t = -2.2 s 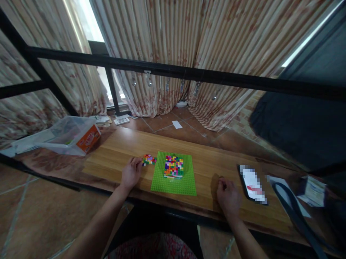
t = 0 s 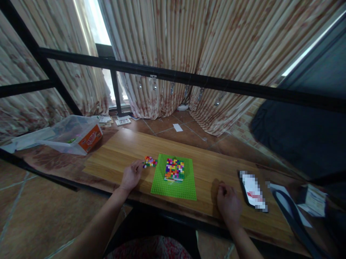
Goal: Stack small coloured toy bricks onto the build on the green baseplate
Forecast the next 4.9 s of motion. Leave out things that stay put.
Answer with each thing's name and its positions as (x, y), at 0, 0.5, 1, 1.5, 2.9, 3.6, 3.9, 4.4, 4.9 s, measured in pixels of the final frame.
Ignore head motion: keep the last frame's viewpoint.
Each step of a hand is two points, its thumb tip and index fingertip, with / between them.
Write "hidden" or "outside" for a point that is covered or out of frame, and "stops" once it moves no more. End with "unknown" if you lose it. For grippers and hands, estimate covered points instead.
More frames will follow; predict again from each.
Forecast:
small yellow toy brick: hidden (144, 165) (153, 159) (164, 155) (170, 158) (169, 157) hidden hidden hidden
left hand: (144, 165)/(147, 162) (146, 166)/(148, 162) (152, 158)/(152, 159) (166, 156)/(167, 156) (169, 159)/(169, 163) (168, 158)/(167, 165) (169, 159)/(168, 165) (149, 159)/(153, 156) (142, 163)/(145, 164)

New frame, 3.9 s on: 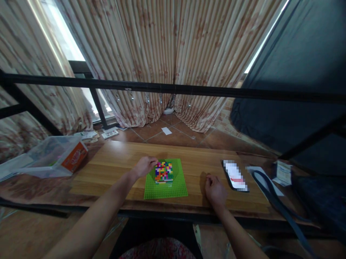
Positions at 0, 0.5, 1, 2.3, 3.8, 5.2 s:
small toy brick: hidden hidden hidden (153, 158) (159, 162) (160, 162)
left hand: (157, 163)/(157, 169) (137, 167)/(141, 163) (132, 172)/(135, 173) (154, 159)/(155, 159) (159, 161)/(161, 160) (160, 161)/(162, 160)

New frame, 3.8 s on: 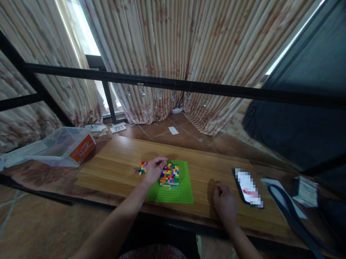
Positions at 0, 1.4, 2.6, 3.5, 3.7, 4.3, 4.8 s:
left hand: (166, 162)/(168, 161) (167, 162)/(168, 161) (165, 164)/(165, 166) (138, 165)/(145, 164) (140, 164)/(145, 166) (146, 171)/(146, 172) (148, 172)/(150, 175)

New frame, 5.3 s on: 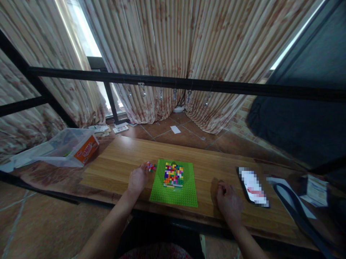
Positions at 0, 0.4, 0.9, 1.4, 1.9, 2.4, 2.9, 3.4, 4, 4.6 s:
small red toy brick: (151, 168) (152, 166) (163, 166) (164, 165) (165, 164) (165, 164) hidden hidden hidden hidden
left hand: (147, 168)/(147, 168) (152, 167)/(152, 166) (163, 167)/(167, 165) (164, 166)/(167, 164) (162, 165)/(165, 161) (165, 162)/(168, 162) (166, 163)/(169, 166) (160, 162)/(164, 164) (140, 176)/(142, 176) (147, 172)/(151, 169)

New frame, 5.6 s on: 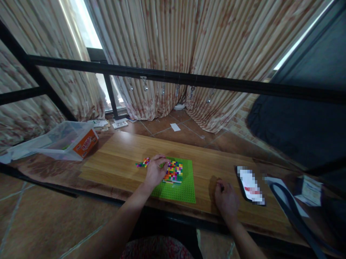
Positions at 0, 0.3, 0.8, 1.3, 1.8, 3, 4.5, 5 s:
small toy brick: hidden hidden hidden hidden hidden hidden (144, 166) (158, 163)
left hand: (167, 163)/(171, 162) (167, 162)/(170, 162) (168, 162)/(170, 161) (168, 163)/(171, 160) (169, 159)/(170, 157) (136, 169)/(140, 169) (145, 168)/(147, 166) (157, 165)/(161, 165)

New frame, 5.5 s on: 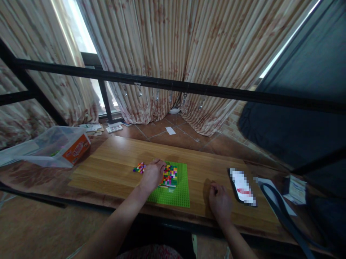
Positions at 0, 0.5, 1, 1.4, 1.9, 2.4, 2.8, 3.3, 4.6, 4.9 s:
small toy brick: hidden hidden hidden hidden hidden hidden (148, 167) (165, 163) stops
left hand: (163, 166)/(167, 169) (165, 166)/(166, 169) (166, 166)/(168, 164) (166, 166)/(168, 166) (160, 166)/(159, 160) (139, 168)/(141, 169) (146, 168)/(149, 169) (163, 164)/(167, 165) (166, 162)/(170, 161) (166, 163)/(170, 162)

